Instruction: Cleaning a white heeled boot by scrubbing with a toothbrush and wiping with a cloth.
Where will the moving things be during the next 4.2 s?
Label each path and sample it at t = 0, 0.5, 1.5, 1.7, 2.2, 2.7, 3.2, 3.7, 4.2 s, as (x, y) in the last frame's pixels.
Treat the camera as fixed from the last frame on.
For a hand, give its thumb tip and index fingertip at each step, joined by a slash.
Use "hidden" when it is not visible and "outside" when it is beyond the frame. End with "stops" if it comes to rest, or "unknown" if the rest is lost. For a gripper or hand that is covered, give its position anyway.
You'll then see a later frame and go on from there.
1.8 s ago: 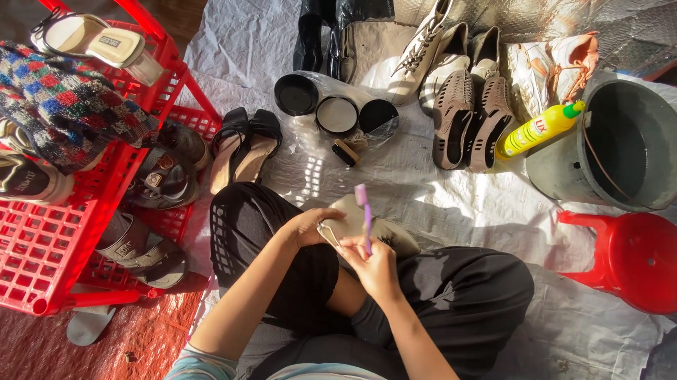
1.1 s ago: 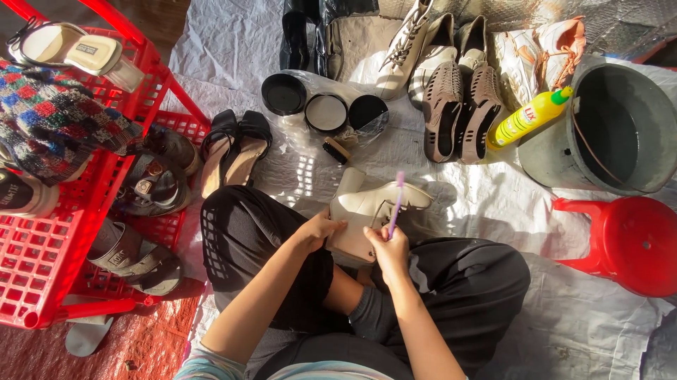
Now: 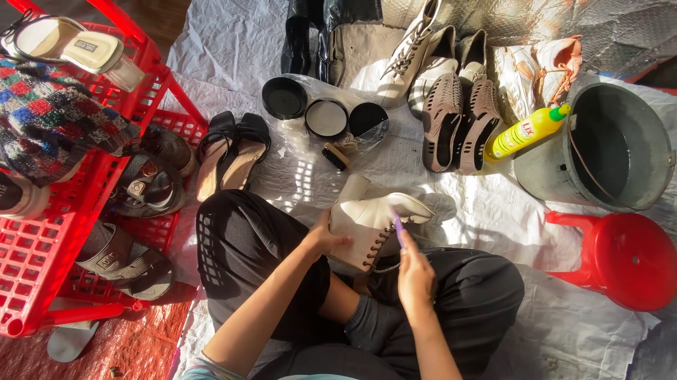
purple toothbrush: (399, 228) (379, 230) (413, 222) (407, 219) (396, 228) (442, 213) (536, 105) (602, 101) (465, 125)
left hand: (353, 238)/(334, 207) (361, 238)/(338, 208) (358, 233)/(338, 207) (356, 234)/(338, 209) (354, 232)/(338, 206) (355, 233)/(335, 211) (488, 345)/(488, 321) (518, 358)/(508, 355) outside
right hand: (406, 253)/(406, 232) (382, 251)/(379, 230) (409, 235)/(411, 219) (401, 235)/(401, 219) (397, 246)/(395, 226) (438, 234)/(441, 217) (527, 129)/(528, 121) (594, 121)/(597, 115) (470, 140)/(472, 134)

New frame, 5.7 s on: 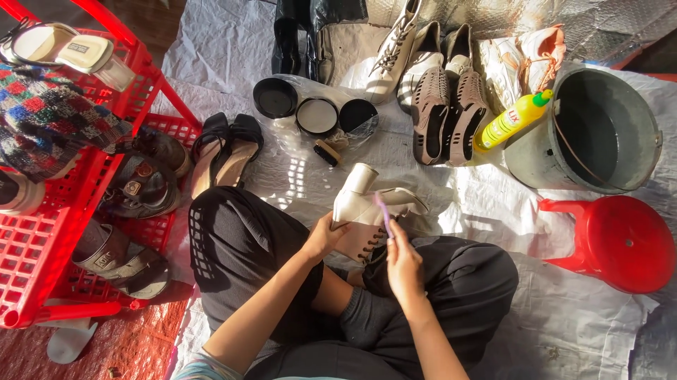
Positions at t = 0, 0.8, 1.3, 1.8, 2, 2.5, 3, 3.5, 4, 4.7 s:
white heeled lace-up boot: (365, 213) (367, 216) (367, 215) (364, 211) (359, 210) (367, 208) (363, 214) (365, 221) (372, 219) (379, 223)
purple toothbrush: (386, 218) (398, 179) (409, 179) (375, 126) (384, 137) stops
small white cloth: (340, 141) (340, 141) (340, 141) (340, 141) (340, 138) (392, 156) (383, 216) (381, 197) (372, 213) (426, 180)
right hand: (392, 242)/(392, 223) (398, 209)/(403, 186) (408, 204)/(410, 198) (377, 140)/(383, 122) (348, 142)/(343, 123) (392, 162)/(400, 160) (387, 225)/(393, 223) (378, 210)/(373, 201) (373, 222)/(364, 211) (435, 164)/(436, 167)

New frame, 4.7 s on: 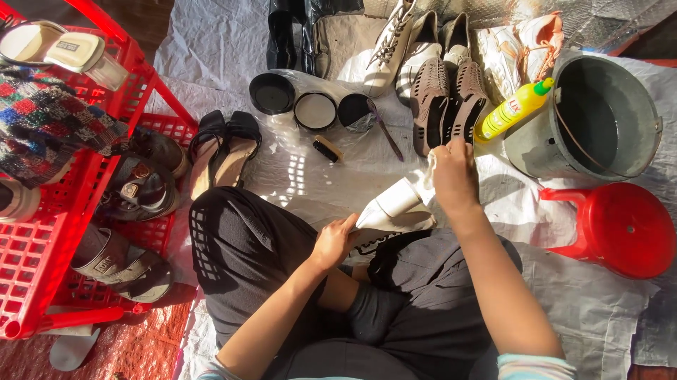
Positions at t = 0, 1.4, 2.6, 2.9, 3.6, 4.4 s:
white heeled lace-up boot: (383, 218) (376, 214) (379, 209) (374, 210) (363, 215) (376, 214)
small white cloth: (429, 174) (418, 215) (418, 232) (393, 214) (371, 207) (436, 197)
left hand: (360, 234)/(358, 224) (356, 234)/(366, 224) (358, 214)/(353, 208) (344, 209)/(339, 219) (334, 200)/(341, 215) (351, 214)/(345, 220)
right hand: (437, 157)/(439, 160) (426, 212)/(426, 201) (432, 230)/(434, 223) (401, 210)/(402, 202) (373, 205)/(371, 197) (436, 197)/(440, 192)

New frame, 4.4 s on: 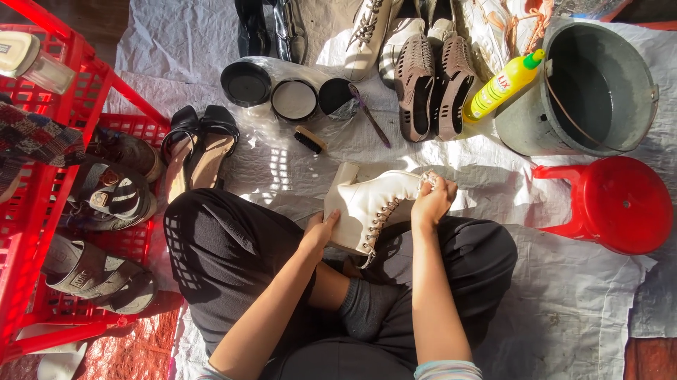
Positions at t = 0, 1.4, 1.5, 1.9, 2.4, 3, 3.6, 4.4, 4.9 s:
white heeled lace-up boot: (366, 205) (356, 202) (359, 209) (362, 198) (360, 200) (371, 200) (360, 173) (351, 190) (346, 190)
small white cloth: (428, 183) (349, 213) (378, 191) (350, 217) (360, 204) (452, 187) (453, 187) (398, 191) (367, 187)
left hand: (340, 208)/(335, 213) (342, 210)/(336, 215) (342, 206)/(336, 213) (339, 205)/(334, 211) (341, 206)/(335, 210) (341, 235)/(359, 215) (324, 185)/(326, 187) (318, 183)/(312, 197) (282, 179)/(304, 188)
right hand: (428, 182)/(432, 177) (354, 218)/(344, 211) (383, 197)/(376, 185) (353, 225)/(343, 217) (368, 208)/(359, 199) (451, 181)/(458, 177) (454, 182)/(461, 179) (395, 190)/(397, 180) (365, 194)/(361, 186)

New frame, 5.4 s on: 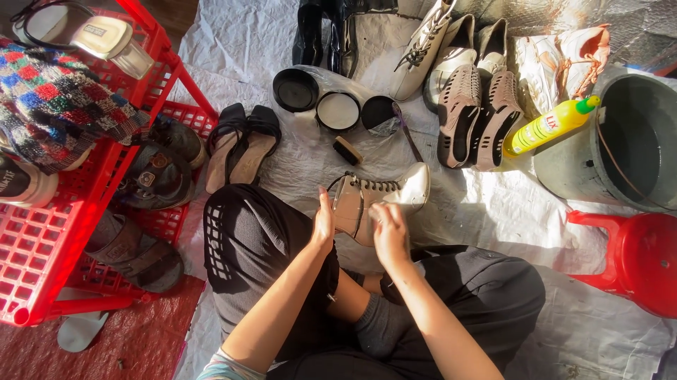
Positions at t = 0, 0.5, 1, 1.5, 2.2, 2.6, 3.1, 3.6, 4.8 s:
small white cloth: (377, 211) (375, 209) (365, 197) (383, 194) (364, 213) (403, 209) (418, 230) (428, 233) (437, 229)
left hand: (319, 186)/(334, 197) (321, 181)/(331, 193) (324, 178)/(331, 189) (324, 180)/(332, 191) (326, 181)/(332, 193) (331, 180)/(337, 193) (333, 182)/(339, 196) (345, 197)/(342, 200) (379, 248)/(380, 201)
right hand: (377, 220)/(372, 209) (377, 216)/(373, 204) (369, 207)/(364, 197) (384, 201)/(383, 187) (364, 217)/(360, 208) (403, 214)/(402, 202) (419, 232)/(420, 219) (426, 234)/(433, 222) (436, 230)/(440, 219)

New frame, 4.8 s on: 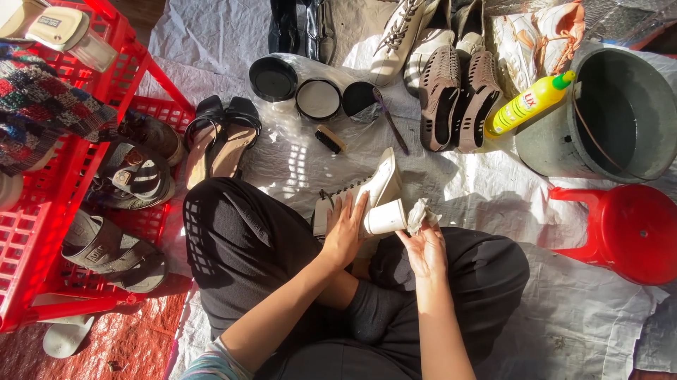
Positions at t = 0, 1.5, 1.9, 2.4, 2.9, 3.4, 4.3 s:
white heeled lace-up boot: (365, 201) (360, 186) stops
small white cloth: (421, 215) (398, 221) (393, 220) (392, 222) (392, 214) (393, 212) (420, 209)
left hand: (366, 239)/(363, 191) (366, 229)/(377, 193) stops
right hand: (420, 216)/(424, 206) (399, 225)/(404, 219) (393, 227)/(396, 222) (393, 226)/(398, 221) (395, 219)/(400, 213) (397, 213)/(401, 205) (424, 209)/(429, 209)

